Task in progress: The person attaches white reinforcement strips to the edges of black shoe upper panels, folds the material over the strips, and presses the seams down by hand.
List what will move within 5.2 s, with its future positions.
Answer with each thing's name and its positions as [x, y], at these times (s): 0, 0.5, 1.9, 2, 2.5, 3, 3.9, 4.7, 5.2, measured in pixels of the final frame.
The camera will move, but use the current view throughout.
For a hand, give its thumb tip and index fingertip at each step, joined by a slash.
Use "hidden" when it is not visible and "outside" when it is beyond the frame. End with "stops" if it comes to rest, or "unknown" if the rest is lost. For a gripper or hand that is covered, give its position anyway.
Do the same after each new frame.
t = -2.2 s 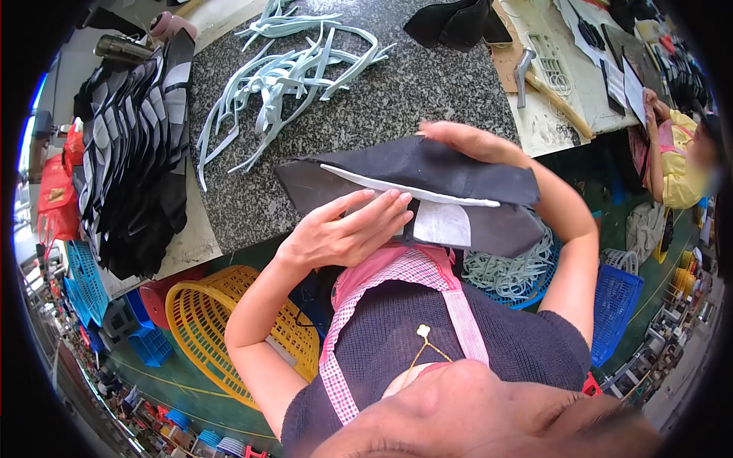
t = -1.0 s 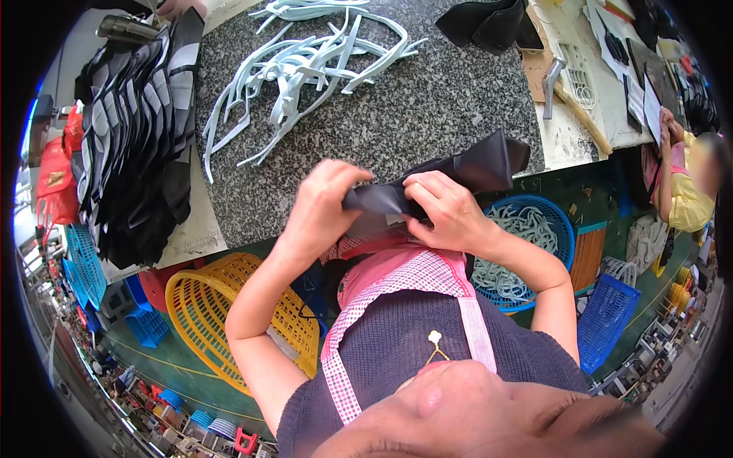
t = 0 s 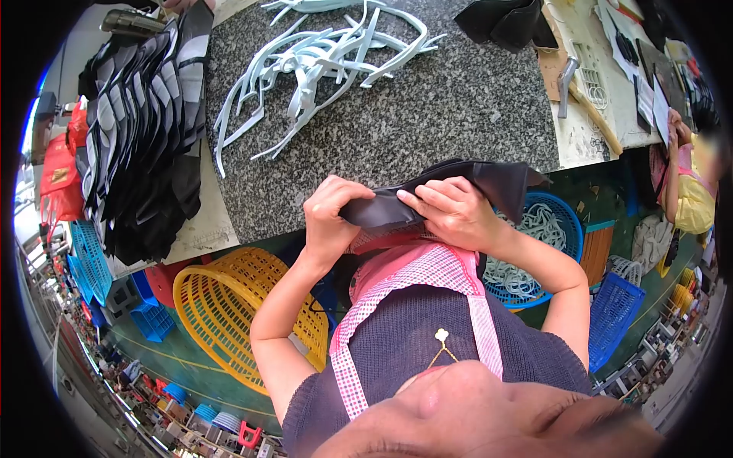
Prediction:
black shoe upper panel: [410, 199] [392, 213] [384, 211] [384, 211] [382, 213] [427, 193] [433, 180] [430, 185] [449, 188]
left hand: [359, 209]/[369, 193] [357, 214]/[374, 200] [354, 203]/[365, 189] [353, 203]/[365, 188] [340, 204]/[352, 191] [390, 229]/[401, 202] [459, 191]/[467, 174] [465, 201]/[494, 166] [479, 196]/[498, 173]
right hand: [428, 214]/[405, 194] [407, 232]/[384, 192] [385, 236]/[381, 195] [386, 236]/[382, 195] [382, 237]/[370, 194] [423, 232]/[426, 185] [516, 159]/[523, 137] [528, 172]/[509, 164] [516, 172]/[516, 165]

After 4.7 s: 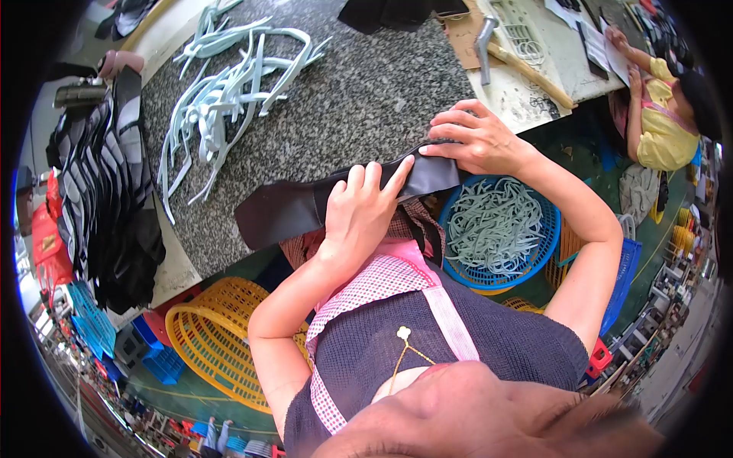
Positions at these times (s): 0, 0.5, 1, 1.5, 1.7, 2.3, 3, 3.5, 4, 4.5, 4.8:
black shoe upper panel: [344, 192] [378, 197] [397, 198] [385, 205] [381, 205] [375, 206] [378, 204] [356, 195] [347, 185] [344, 182] [338, 186]
left hand: [387, 200]/[406, 157] [400, 192]/[414, 163] [431, 174]/[427, 167] [428, 176]/[426, 167] [427, 177]/[429, 165] [428, 177]/[429, 160] [426, 177]/[420, 161] [408, 188]/[427, 150] [376, 205]/[377, 176] [351, 205]/[339, 186] [339, 224]/[340, 194]
right hand: [453, 153]/[424, 151] [435, 157]/[432, 150] [440, 167]/[444, 156] [428, 164]/[433, 154] [431, 162]/[435, 156] [453, 154]/[437, 151] [436, 143]/[434, 140] [460, 149]/[435, 144] [432, 201]/[434, 159] [377, 201]/[362, 172] [376, 201]/[362, 189]

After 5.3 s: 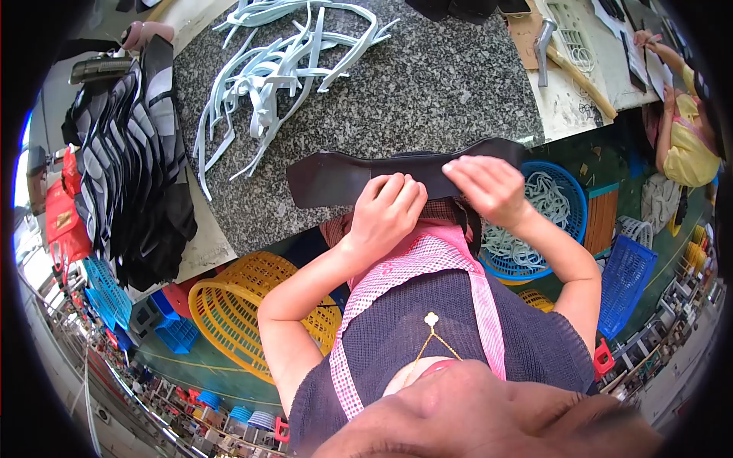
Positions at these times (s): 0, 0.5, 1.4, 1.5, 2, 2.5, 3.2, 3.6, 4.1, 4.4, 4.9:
black shoe upper panel: [403, 172] [407, 176] outside outside outside stops
black shoe upper panel: hidden hidden [84, 161] [66, 164] [393, 184] [389, 195] stops
white reinforcement strip: hidden hidden hidden hidden [378, 2] outside [359, 180] [362, 238] [377, 203] [388, 185] [388, 177]
left hand: [410, 197]/[413, 185] [397, 201]/[404, 182] [93, 148]/[80, 182] [87, 152]/[70, 185] [385, 213]/[377, 159] [324, 121]/[280, 87] [364, 196]/[352, 170] [381, 236]/[370, 222] [382, 209]/[370, 180] [378, 201]/[360, 173] [399, 196]/[384, 197]
right hand: [462, 184]/[452, 167] [436, 194]/[419, 181] outside outside [398, 7]/outside outside [375, 182]/[369, 164] [390, 220]/[383, 219] [398, 200]/[408, 198] [408, 175]/[412, 166] [420, 171]/[419, 156]

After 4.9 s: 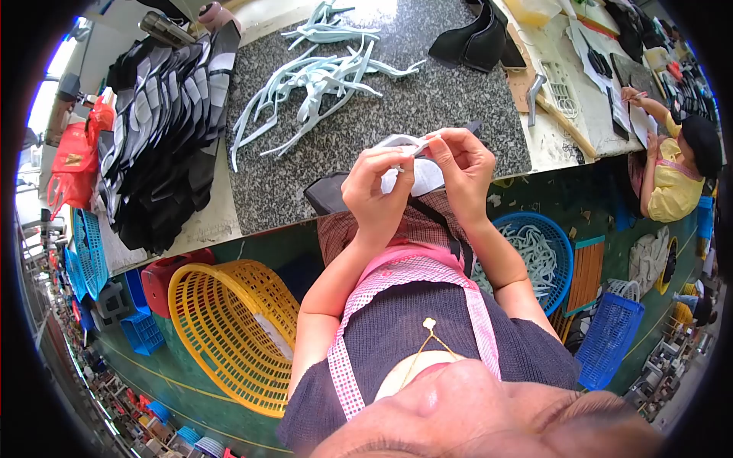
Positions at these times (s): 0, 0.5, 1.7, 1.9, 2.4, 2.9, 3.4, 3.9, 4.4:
white reinforcement strip: [407, 144] [394, 166] [392, 185] [393, 181] [393, 181] [393, 184] [394, 190] [396, 195] [394, 199]
left hand: [411, 162]/[402, 154] [400, 188]/[399, 176] [397, 199]/[392, 198] [400, 197]/[395, 195] [402, 200]/[398, 198] [403, 205]/[399, 200] [400, 214]/[399, 208] [407, 215]/[402, 215] [398, 220]/[394, 224]
right hand: [430, 143]/[430, 135] [421, 176]/[423, 170] [403, 205]/[407, 191] [406, 199]/[411, 189] [409, 202]/[413, 193] [414, 192]/[412, 188] [408, 203]/[405, 196] [413, 202]/[414, 202] [404, 216]/[403, 205]

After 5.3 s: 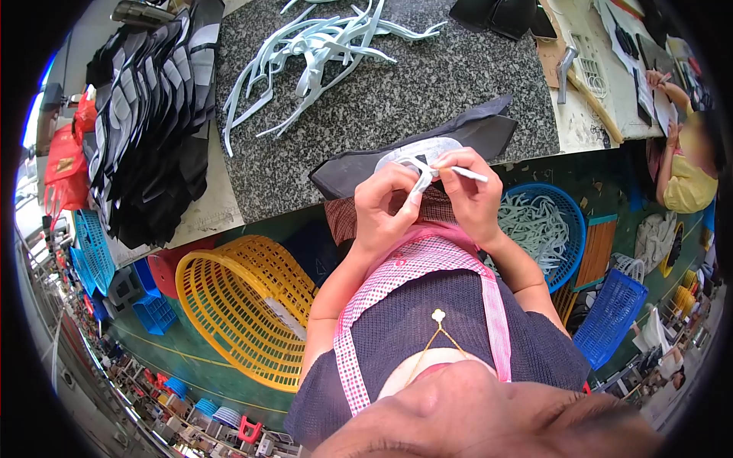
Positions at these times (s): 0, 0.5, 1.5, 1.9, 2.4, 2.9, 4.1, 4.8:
white reinforcement strip: [424, 174] [423, 171] [426, 180] [425, 171] [434, 174] [424, 185] [451, 183] [488, 189]
left hand: [418, 195]/[417, 193] [419, 194]/[414, 201] [424, 199]/[418, 205] [422, 198]/[413, 201] [433, 213]/[430, 214] [423, 190]/[419, 182] [434, 177]/[438, 174] [473, 174]/[473, 178]
right hand: [437, 172]/[437, 166] [455, 163]/[446, 161] [433, 183]/[438, 177] [472, 154]/[464, 156] [428, 168]/[429, 168] [430, 187]/[427, 184] [473, 189]/[468, 184] [511, 177]/[499, 171]

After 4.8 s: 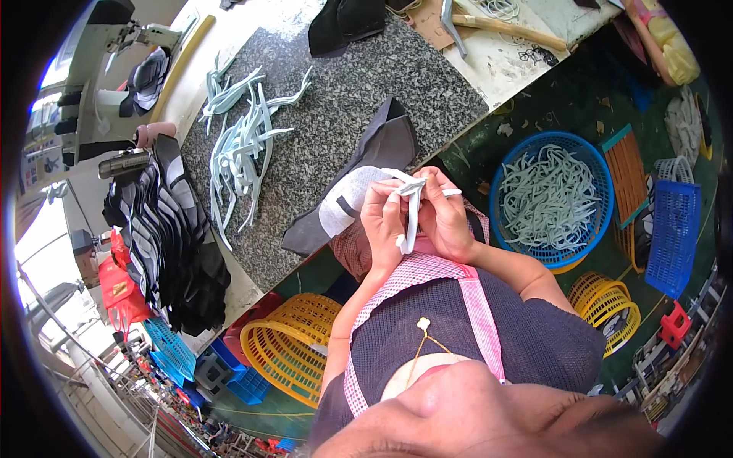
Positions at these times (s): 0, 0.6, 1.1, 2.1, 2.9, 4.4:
black shoe upper panel: [355, 189] [355, 189] [355, 189] [355, 189] [355, 189] [361, 203]
white reinforcement strip: [413, 197] [564, 113] hidden hidden hidden hidden
white reinforcement strip: hidden hidden hidden [134, 122] [254, 110] [332, 199]
left hand: [391, 191]/[395, 194] [475, 190]/[490, 159] [260, 181]/[245, 179] [209, 205]/[199, 182] [222, 171]/[193, 172] [325, 233]/[321, 217]
right hand: [432, 173]/[418, 174] [553, 125]/[572, 115] [467, 183]/[461, 181] [125, 130]/[125, 123] [261, 123]/[257, 122] [341, 190]/[342, 182]

